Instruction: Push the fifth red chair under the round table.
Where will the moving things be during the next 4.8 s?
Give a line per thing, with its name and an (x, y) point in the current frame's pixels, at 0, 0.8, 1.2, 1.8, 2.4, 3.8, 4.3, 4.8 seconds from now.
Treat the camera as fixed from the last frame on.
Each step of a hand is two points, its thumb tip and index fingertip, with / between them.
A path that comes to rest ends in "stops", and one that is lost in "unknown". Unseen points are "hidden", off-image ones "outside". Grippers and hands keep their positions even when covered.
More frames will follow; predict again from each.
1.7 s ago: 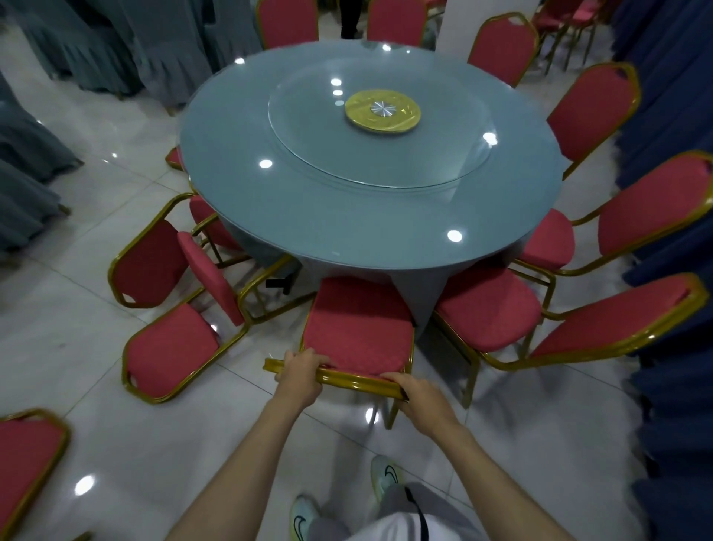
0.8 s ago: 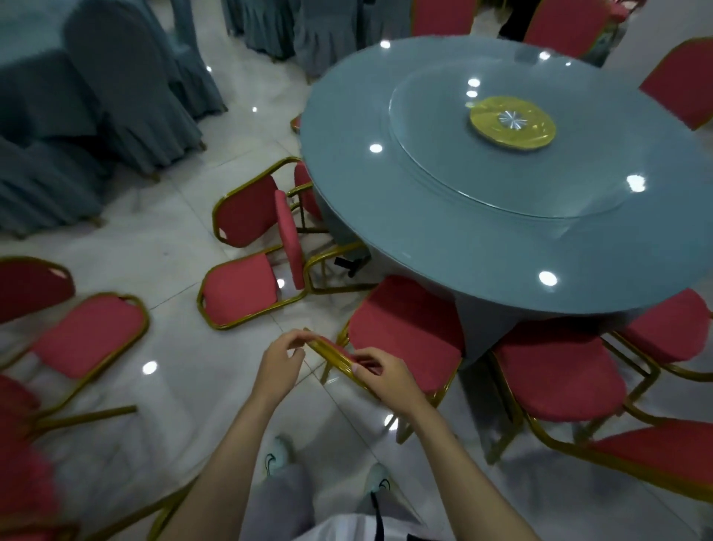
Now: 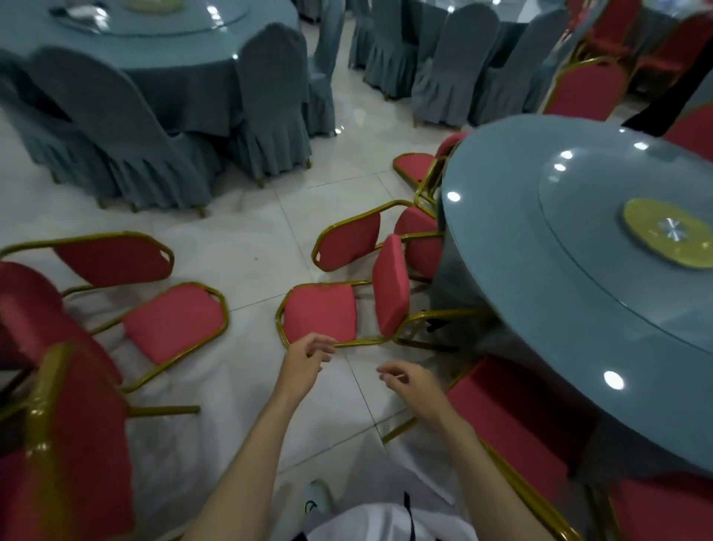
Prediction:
red chair with gold frame: (379, 299) (379, 299) (379, 299) (379, 299) (379, 299) (352, 274) (342, 250) (338, 252)
left hand: (319, 358)/(335, 346) (244, 256)/(257, 247) (245, 238)/(257, 233) (254, 267)/(263, 261) (278, 309)/(274, 307) (250, 295)/(242, 283) (237, 257)/(234, 234) (248, 244)/(242, 216)
right hand: (386, 377)/(377, 373) (312, 251)/(304, 248) (309, 241)/(303, 239) (309, 269)/(305, 271) (308, 320)/(310, 307) (296, 295)/(296, 288) (288, 271)/(287, 265) (274, 268)/(277, 262)

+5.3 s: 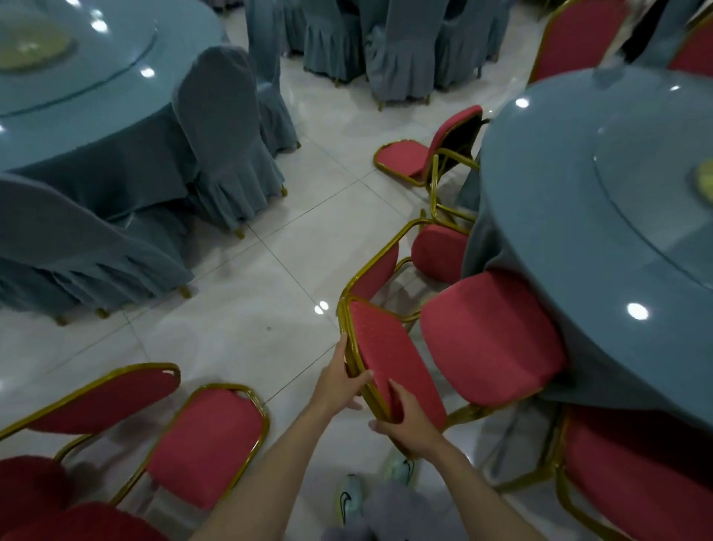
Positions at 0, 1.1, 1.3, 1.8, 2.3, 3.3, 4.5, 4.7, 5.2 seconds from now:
red chair with gold frame: (446, 351) (476, 334) (477, 333) (461, 336) (475, 334) (485, 334) (457, 277) stops
left hand: (378, 370)/(349, 328) (407, 298)/(431, 308) (400, 293)/(418, 312) (392, 290)/(405, 307) (420, 294)/(434, 307) (435, 295)/(454, 283) (271, 171)/(282, 164) (269, 149)/(280, 142) (307, 87)/(317, 84)
right hand: (366, 425)/(385, 379) (447, 383)/(449, 344) (451, 388)/(451, 348) (440, 389)/(440, 354) (465, 384)/(468, 359) (468, 347)/(473, 328) (317, 186)/(309, 183) (315, 166)/(306, 162) (342, 107)/(336, 101)

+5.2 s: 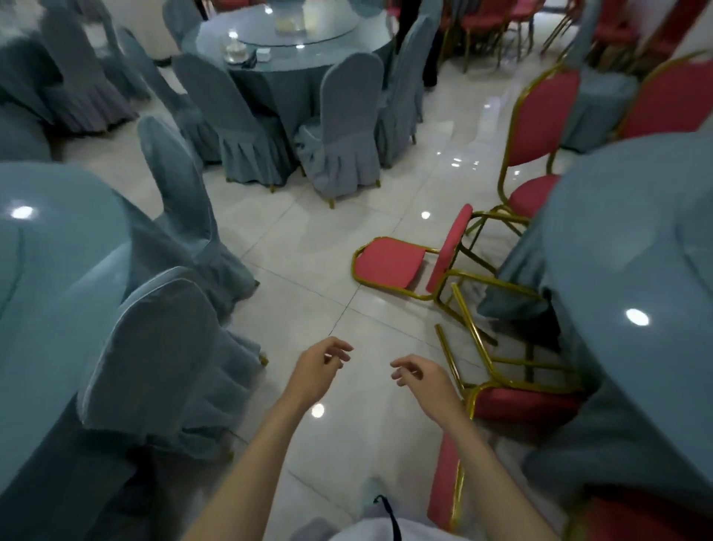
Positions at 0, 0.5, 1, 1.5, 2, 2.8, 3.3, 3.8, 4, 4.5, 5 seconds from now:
red chair with gold frame: (496, 411) (496, 411) (496, 411) (496, 411) (496, 411) (491, 410) (498, 408) (496, 412) (497, 411) (502, 410) (513, 408)
left hand: (334, 360)/(350, 353) (436, 320)/(453, 323) (493, 370)/(506, 379) (488, 447)/(493, 463) (471, 465)/(480, 481) (455, 477)/(465, 485) (460, 500)/(477, 513) (462, 505)/(468, 529) (469, 505)/(477, 531) (470, 489)/(486, 516) (499, 484)/(515, 504)
right hand: (402, 373)/(392, 370) (490, 375)/(481, 365) (501, 466)/(500, 445) outside outside outside outside (443, 538)/outside outside outside outside

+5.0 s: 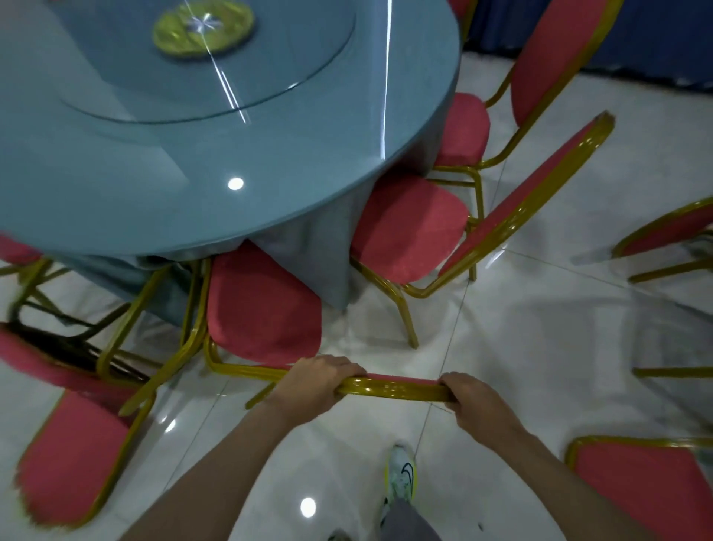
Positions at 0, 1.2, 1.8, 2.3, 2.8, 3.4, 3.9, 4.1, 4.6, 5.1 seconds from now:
red chair with gold frame: (284, 329) (246, 334) (247, 335) (262, 337) (266, 336) (266, 322) (273, 328) (271, 325) (273, 322) (281, 328)
left hand: (351, 384)/(368, 367) (175, 421)/(204, 396) (168, 430)/(220, 385) (149, 450)/(203, 396) (162, 464)/(202, 408) (159, 427)/(194, 397) (149, 440)/(192, 401) (154, 432)/(187, 399) (294, 393)/(311, 360) (456, 288)/(463, 272)
right hand: (448, 399)/(440, 395) (310, 387)/(266, 360) (317, 377)/(299, 362) (326, 375)/(299, 383) (318, 379)/(278, 366) (302, 357)/(278, 357) (302, 377)/(280, 371) (298, 373)/(275, 370) (447, 337)/(422, 326) (596, 202)/(586, 189)

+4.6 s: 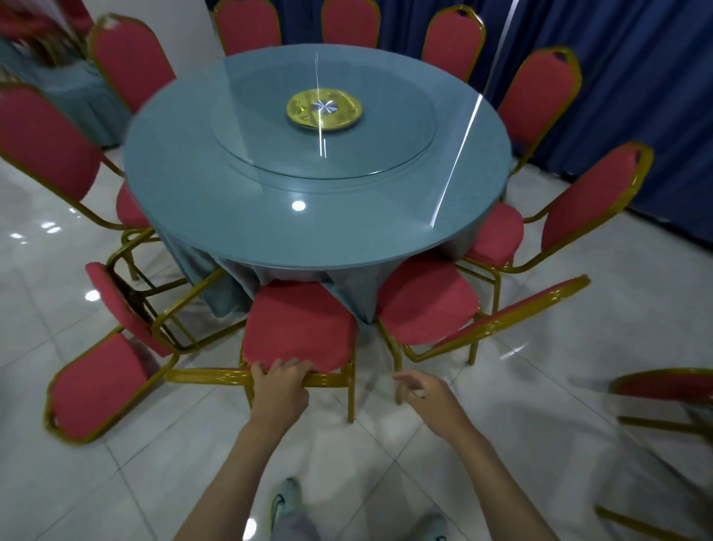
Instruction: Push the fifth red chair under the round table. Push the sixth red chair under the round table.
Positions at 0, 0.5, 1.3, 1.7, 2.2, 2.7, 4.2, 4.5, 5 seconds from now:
red chair with gold frame: (443, 312) (443, 312) (443, 312) (443, 302) (453, 302) (449, 297) (432, 294) (432, 294) hidden
left hand: (297, 389)/(314, 372) (420, 361)/(429, 353) (502, 281)/(499, 280) (540, 319)/(530, 305) (563, 313)/(557, 302) (539, 316)/(539, 306) (311, 479)/(321, 462) (222, 481)/(228, 461) (72, 436)/(80, 415)
right hand: (405, 392)/(391, 378) (529, 340)/(520, 330) (550, 274)/(546, 278) (573, 300)/(558, 287) (593, 292)/(579, 282) (585, 290)/(569, 281) (361, 377)/(353, 386) (270, 375)/(260, 383) (143, 341)/(130, 348)

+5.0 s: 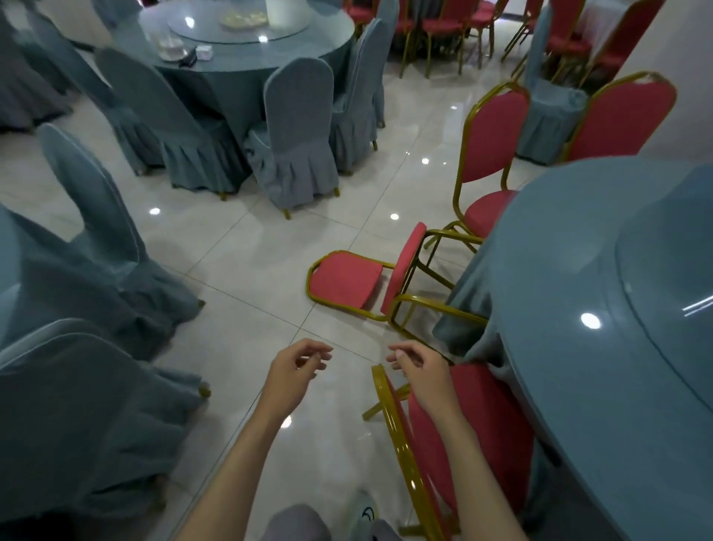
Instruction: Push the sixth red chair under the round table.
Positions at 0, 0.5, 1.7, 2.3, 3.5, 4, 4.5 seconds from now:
red chair with gold frame: (390, 279) (390, 279) (390, 279) (390, 279) (396, 283) (395, 282) (377, 254)
left hand: (316, 356)/(330, 353) (283, 260)/(293, 257) (285, 162)/(292, 159) (298, 230)/(301, 230) (314, 271)/(309, 270) (310, 274)/(309, 271) (295, 244)/(291, 239)
right hand: (400, 354)/(390, 349) (351, 269)/(344, 266) (336, 179)/(329, 175) (326, 252)/(332, 251) (323, 293)/(334, 282) (322, 292)/(336, 283) (320, 263)/(327, 260)

